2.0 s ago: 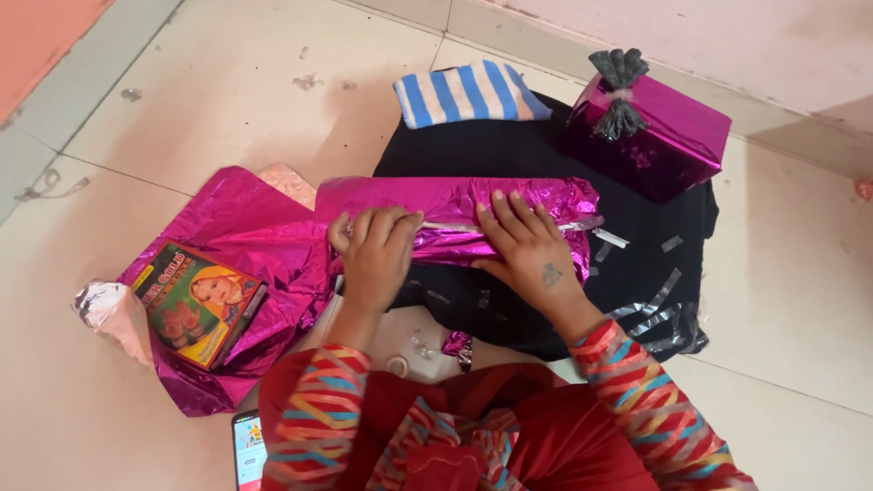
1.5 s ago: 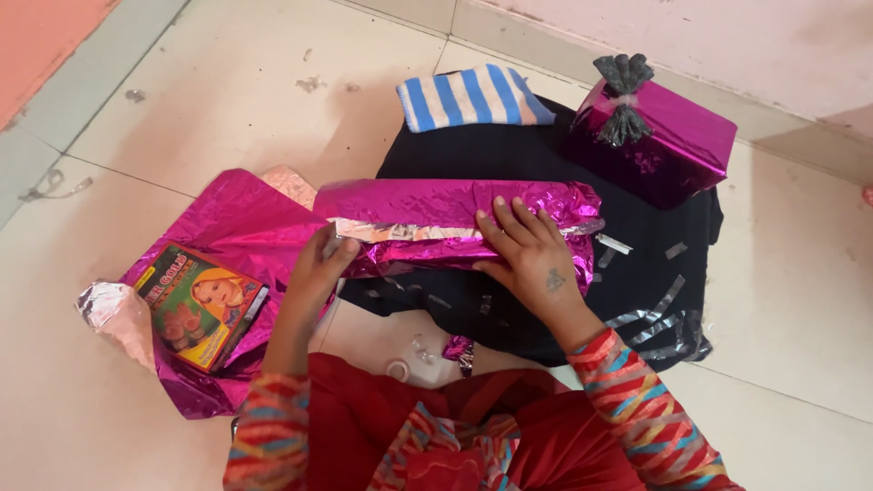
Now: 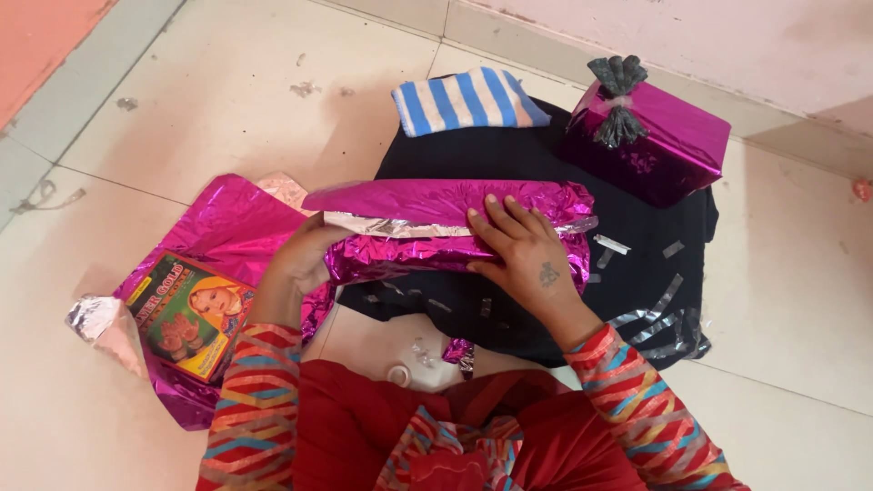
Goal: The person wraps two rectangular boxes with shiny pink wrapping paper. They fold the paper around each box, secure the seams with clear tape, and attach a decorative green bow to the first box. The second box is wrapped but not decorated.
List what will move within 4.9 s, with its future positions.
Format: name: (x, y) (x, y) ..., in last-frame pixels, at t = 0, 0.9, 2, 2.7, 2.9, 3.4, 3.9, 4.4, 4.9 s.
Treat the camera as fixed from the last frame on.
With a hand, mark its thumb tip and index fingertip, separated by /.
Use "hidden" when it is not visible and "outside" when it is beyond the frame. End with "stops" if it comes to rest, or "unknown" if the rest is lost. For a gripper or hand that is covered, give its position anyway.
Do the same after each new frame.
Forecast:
shiny pink wrapping paper sheet: (450, 229) (451, 225) (450, 216) (452, 213) (457, 219) (461, 213) (457, 209) (461, 201) (452, 203)
left hand: (352, 229)/(359, 213) (284, 213)/(239, 186) (439, 255)/(448, 211) (452, 249)/(440, 208) (456, 238)/(453, 194) (443, 202)/(446, 191) (432, 174)/(433, 167) (416, 150)/(416, 147) (411, 145)/(408, 140)
right hand: (473, 267)/(471, 212) (471, 264)/(474, 216) (468, 256)/(472, 219) (548, 242)/(608, 204) (537, 231)/(600, 184) (542, 203)/(587, 158) (547, 197)/(600, 147) (553, 199)/(609, 148) (570, 251)/(593, 190)

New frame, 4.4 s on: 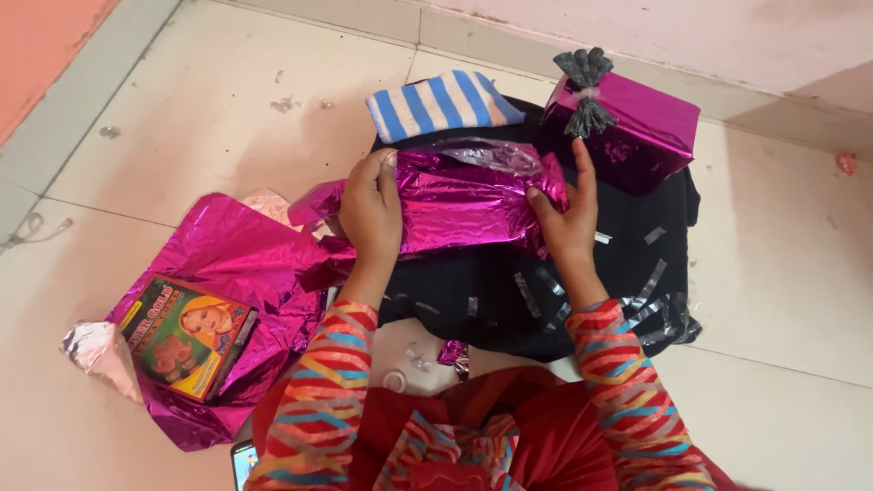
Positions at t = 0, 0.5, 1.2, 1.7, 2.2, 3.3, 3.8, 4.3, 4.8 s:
shiny pink wrapping paper sheet: (439, 202) (430, 205) (434, 212) (427, 208) (406, 214) (412, 216) (424, 216) (433, 199) (426, 197)
left hand: (389, 156)/(389, 152) (384, 150)/(383, 146) (404, 179)/(407, 162) (414, 197)/(420, 177) (418, 241)/(426, 218) (444, 252)/(427, 220) (446, 253)/(428, 221) (452, 249)/(433, 213) (443, 244)/(431, 208)
right hand: (531, 193)/(581, 139) (551, 243)/(568, 181) (537, 182)/(556, 164) (420, 264)/(422, 207) (499, 206)/(485, 171) (490, 245)/(497, 211) (598, 226)/(602, 222) (555, 279)/(556, 267) (545, 271)/(546, 265)

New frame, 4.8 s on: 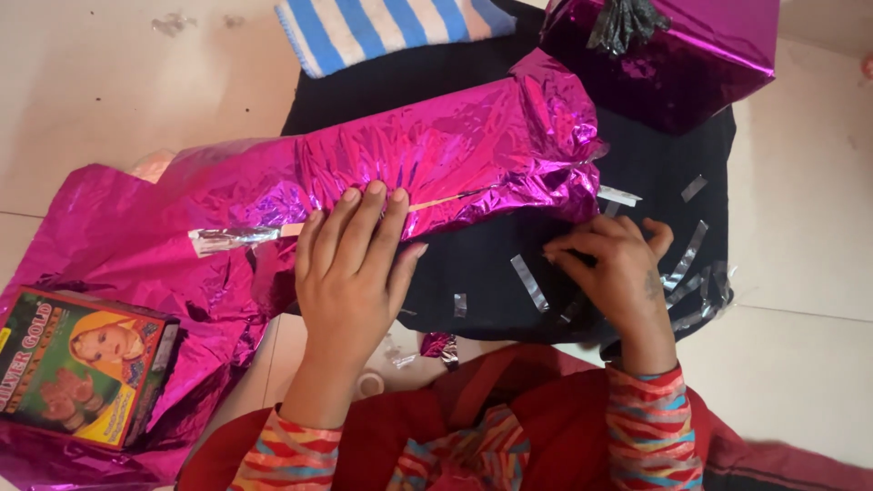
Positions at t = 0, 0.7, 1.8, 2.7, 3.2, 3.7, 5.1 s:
shiny pink wrapping paper sheet: (389, 177) (382, 181) (375, 184) (384, 177) (367, 173) (398, 171) (401, 178)
short clear tape strip: (552, 258) (494, 301) (426, 218) hidden hidden hidden (429, 186)
right hand: (554, 256)/(554, 248) (490, 309)/(494, 304) (428, 217)/(460, 166) (408, 260)/(408, 183) (544, 77)/(569, 60) (595, 76)/(614, 40) (535, 270)/(530, 252)

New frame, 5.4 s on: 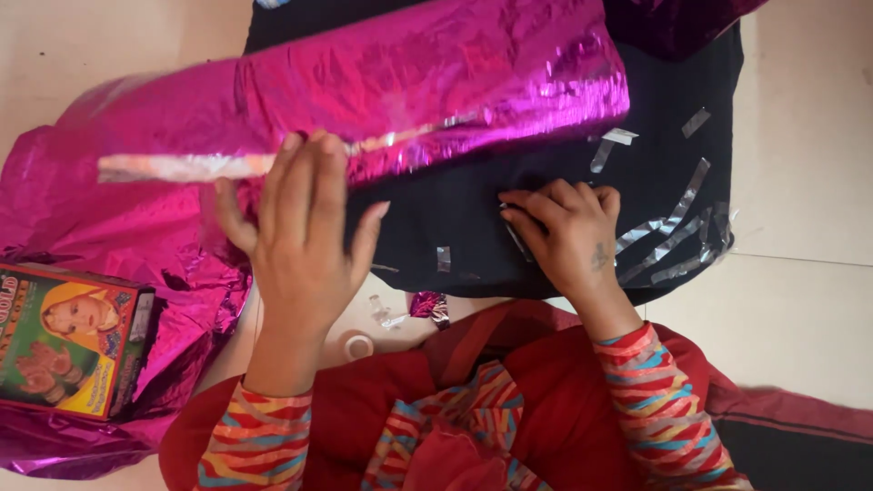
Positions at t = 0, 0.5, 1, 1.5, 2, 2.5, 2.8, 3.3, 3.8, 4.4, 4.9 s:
shiny pink wrapping paper sheet: (355, 106) (355, 108) (355, 105) (360, 103) (361, 106) (362, 103) (361, 103) (365, 98) (351, 89) (348, 93) (332, 95)
long clear tape strip: (517, 237) (515, 231) (510, 226) (513, 228) (514, 233) (521, 237) (527, 240) (528, 245) (468, 288) (301, 166) (316, 190)
left hand: (380, 198)/(336, 141) (344, 188)/(311, 144) (349, 190)/(314, 132) (348, 189)/(312, 126) (348, 188)/(313, 127) (348, 190)/(312, 130) (348, 188)/(312, 129) (347, 189)/(312, 131) (341, 189)/(293, 134) (339, 190)/(294, 148) (334, 190)/(285, 142)
right hand: (507, 212)/(506, 197) (511, 230)/(511, 204) (504, 241)/(518, 223) (502, 245)/(515, 216) (511, 210)/(509, 203) (527, 216)/(524, 212) (528, 221)/(527, 218) (523, 235)/(538, 229) (481, 283)/(491, 283) (301, 161)/(289, 77) (322, 172)/(294, 81)

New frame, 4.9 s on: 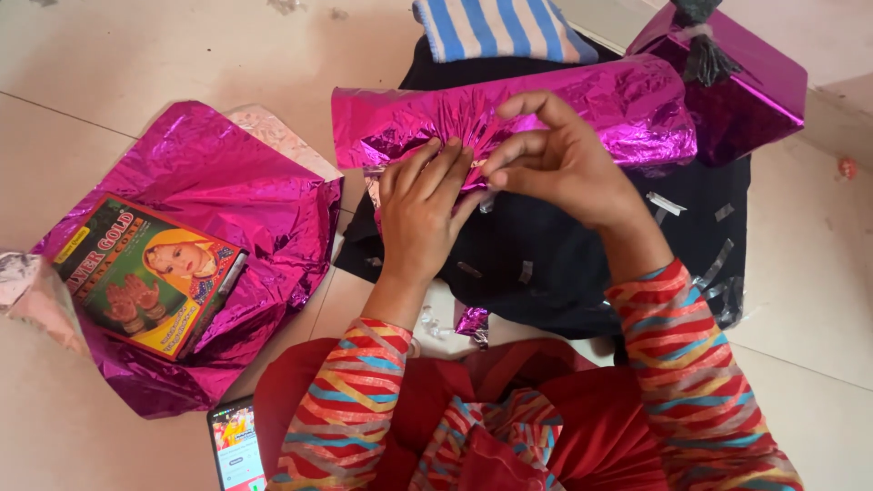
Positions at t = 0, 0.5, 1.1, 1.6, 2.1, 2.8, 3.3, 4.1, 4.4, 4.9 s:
shiny pink wrapping paper sheet: (511, 125) (512, 128) (512, 126) (515, 124) (514, 118) (499, 132) (480, 119) (488, 119) (490, 122) (509, 122)
long clear tape strip: (486, 188) (480, 175) (483, 167) (482, 159) (485, 152) (503, 122) stops
small clear tape piece: (645, 243) (645, 243) (645, 243) (645, 243) (645, 243) (645, 243) (645, 243) (645, 243) (649, 247) (670, 252)
left hand: (482, 194)/(467, 150) (479, 195)/(469, 150) (486, 188)/(467, 160) (486, 192)/(465, 158) (483, 193)/(464, 159) (424, 176)/(420, 132) (470, 207)/(448, 151) (478, 208)/(456, 153) (477, 208)/(459, 153) (507, 213)/(481, 149)
right hand: (501, 175)/(503, 110) (489, 171)/(493, 109) (488, 164)/(490, 108) (482, 149)/(484, 101) (477, 132)/(500, 67) (673, 153)/(673, 134) (677, 246)/(680, 235) (672, 248)/(673, 250) (671, 250)/(671, 252) (681, 255)/(689, 256)

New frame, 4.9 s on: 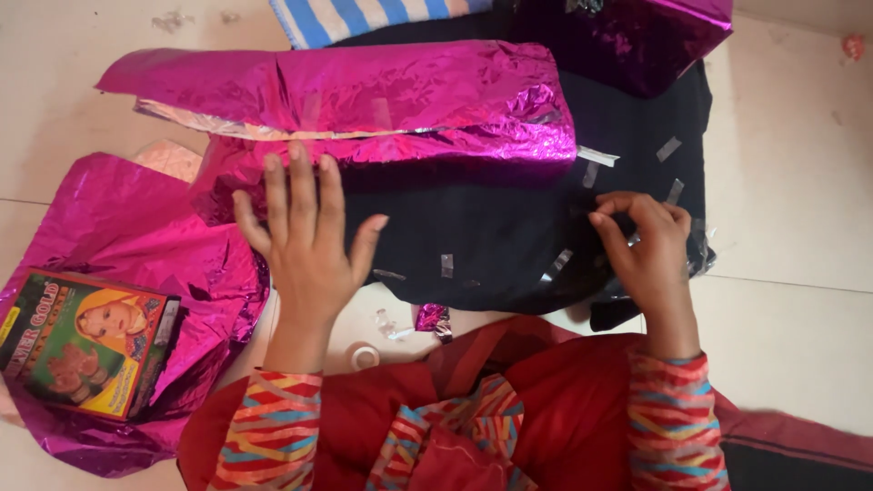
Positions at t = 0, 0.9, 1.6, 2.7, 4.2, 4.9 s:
shiny pink wrapping paper sheet: (352, 116) (367, 124) (351, 123) (347, 127) (382, 121) (434, 106)
small clear tape piece: (584, 211) (488, 136) (490, 139) (460, 139) hidden hidden
left hand: (383, 212)/(328, 153) (478, 187)/(473, 149) (433, 173)/(441, 130) (423, 184)/(447, 141) (384, 222)/(327, 175) (436, 193)/(369, 121)
right hand: (595, 214)/(605, 212) (500, 138)/(497, 124) (499, 141)/(501, 130) (465, 134)/(476, 121) (558, 128)/(548, 119) (533, 232)/(534, 219)

